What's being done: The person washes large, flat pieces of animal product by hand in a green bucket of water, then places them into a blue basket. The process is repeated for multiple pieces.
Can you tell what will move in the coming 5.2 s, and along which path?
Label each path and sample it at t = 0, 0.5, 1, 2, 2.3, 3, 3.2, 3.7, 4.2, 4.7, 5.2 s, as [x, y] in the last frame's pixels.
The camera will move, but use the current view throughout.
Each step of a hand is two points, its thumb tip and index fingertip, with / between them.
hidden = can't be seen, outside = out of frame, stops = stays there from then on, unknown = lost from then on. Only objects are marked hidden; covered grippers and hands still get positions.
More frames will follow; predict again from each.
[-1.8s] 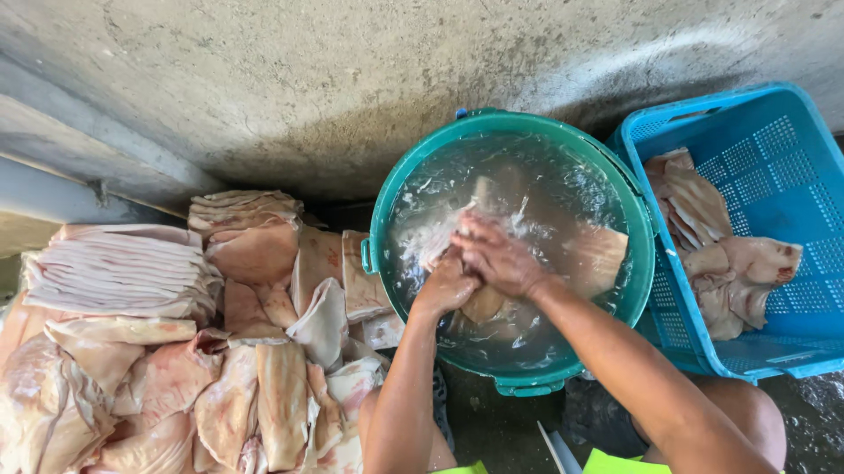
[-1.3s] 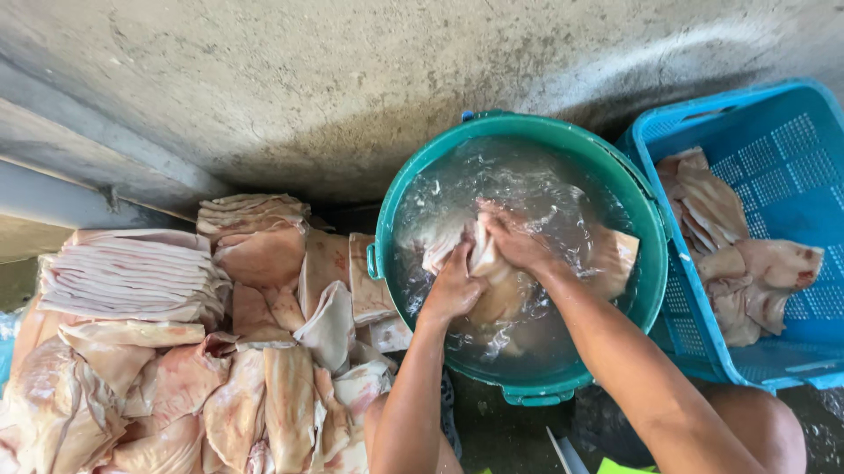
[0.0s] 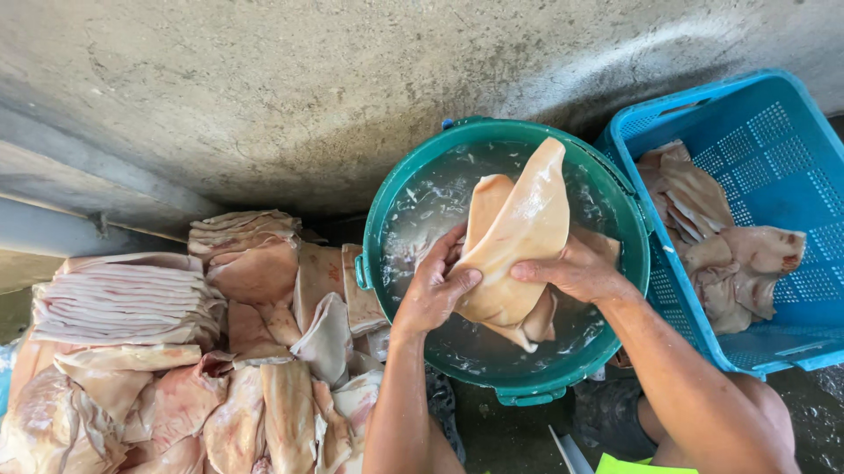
folded bunch of pointed pig skins: [514, 248] [665, 168] [789, 191] [671, 194] [668, 195] [697, 197] stops
tan pig skin slabs: [600, 250] hidden hidden hidden hidden hidden hidden [571, 260] [562, 255] [551, 248] [472, 246]
left hand: [481, 273]/[468, 228] [618, 216]/[602, 185] [746, 217]/[723, 192] [666, 219]/[649, 194] [663, 225]/[637, 196] [710, 206]/[717, 153] [680, 201]/[707, 141] [503, 263]/[498, 227] [514, 282]/[505, 251] [509, 254]/[493, 245] [466, 266]/[448, 238]
right hand: [519, 272]/[512, 229] [659, 214]/[658, 167] [789, 219]/[802, 185] [695, 195]/[699, 175] [663, 215]/[676, 195] [727, 189]/[721, 182] [703, 180]/[698, 167] [548, 238]/[573, 211] [564, 269]/[563, 260] [570, 237]/[576, 214] [495, 247]/[494, 224]

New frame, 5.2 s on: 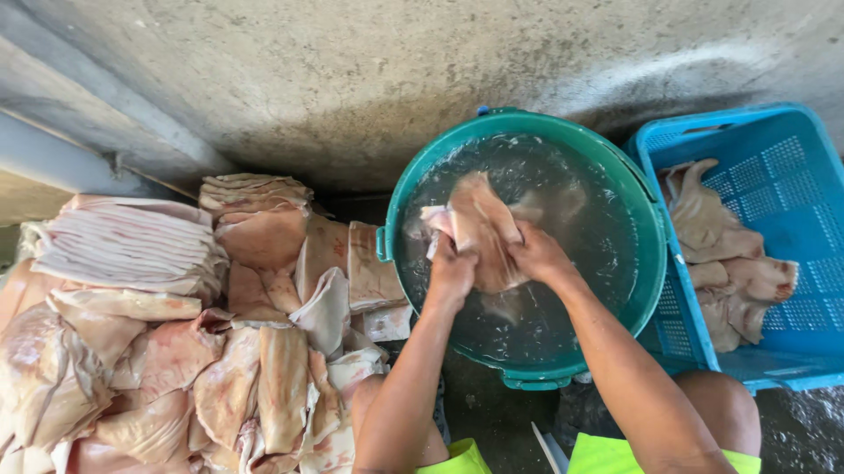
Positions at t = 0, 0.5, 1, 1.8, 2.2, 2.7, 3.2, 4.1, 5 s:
tan pig skin slabs: [483, 230] [480, 246] [487, 235] [481, 261] [455, 253] [453, 247] [435, 240] [453, 260] [436, 223]
pale fatty pig skin piece: [438, 224] [436, 224] [449, 216] [486, 263] [502, 284] [544, 197] [461, 250] [483, 193] [472, 212]
left hand: [477, 248]/[462, 219] [463, 253]/[433, 221] [484, 257]/[462, 220] [471, 266]/[468, 256] [430, 239]/[434, 236] [432, 232]/[439, 227] [434, 227]/[424, 216] [401, 222]/[439, 227] [489, 262]/[472, 236]
right hand: [508, 232]/[508, 211] [466, 220]/[464, 198] [474, 244]/[484, 200] [462, 236]/[451, 215] [482, 237]/[490, 221] [563, 166]/[560, 164] [459, 294]/[461, 218] [521, 189]/[508, 172] [471, 203]/[481, 209]

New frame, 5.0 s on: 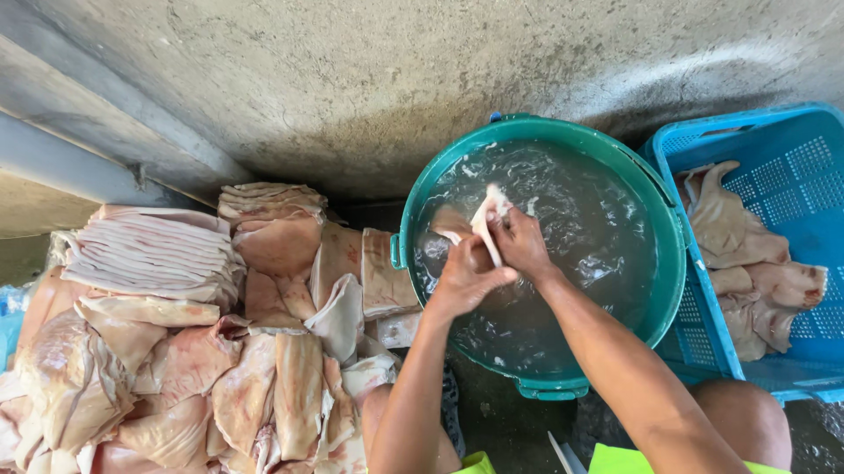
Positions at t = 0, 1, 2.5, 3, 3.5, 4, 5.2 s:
tan pig skin slabs: [455, 234] [475, 262] [481, 276] [468, 271] [476, 276] [486, 271] [501, 235]
pale fatty pig skin piece: [491, 224] [484, 246] [494, 239] [481, 250] [513, 234] [512, 243] hidden
left hand: [508, 273]/[491, 247] [471, 255]/[464, 250] [467, 244]/[459, 225] [468, 245]/[456, 227] [476, 246]/[470, 223] [486, 266]/[473, 248] [490, 242]/[479, 224]
right hand: [490, 214]/[499, 220] [483, 230]/[481, 230] [506, 260]/[506, 242] [486, 239]/[476, 228] [518, 240]/[515, 235] [524, 217]/[519, 208] [514, 233]/[511, 194]

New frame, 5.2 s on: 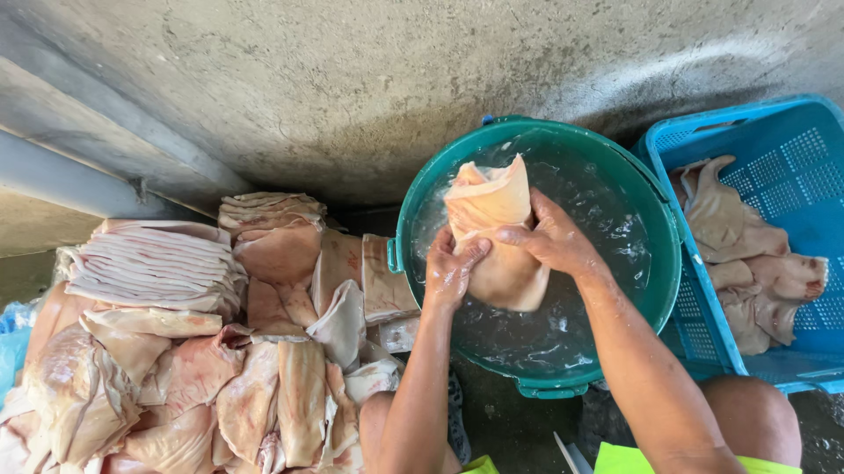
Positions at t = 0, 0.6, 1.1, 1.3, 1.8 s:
tan pig skin slabs: [494, 237] [508, 255] [558, 163] [569, 168] [566, 205]
left hand: [484, 244]/[473, 226] [499, 252]/[472, 234] [529, 193]/[504, 152] [538, 197]/[517, 156] [537, 226]/[518, 187]
right hand: [506, 235]/[503, 196] [509, 266]/[514, 249] [562, 197]/[559, 169] [573, 205]/[571, 174] [571, 235]/[570, 205]

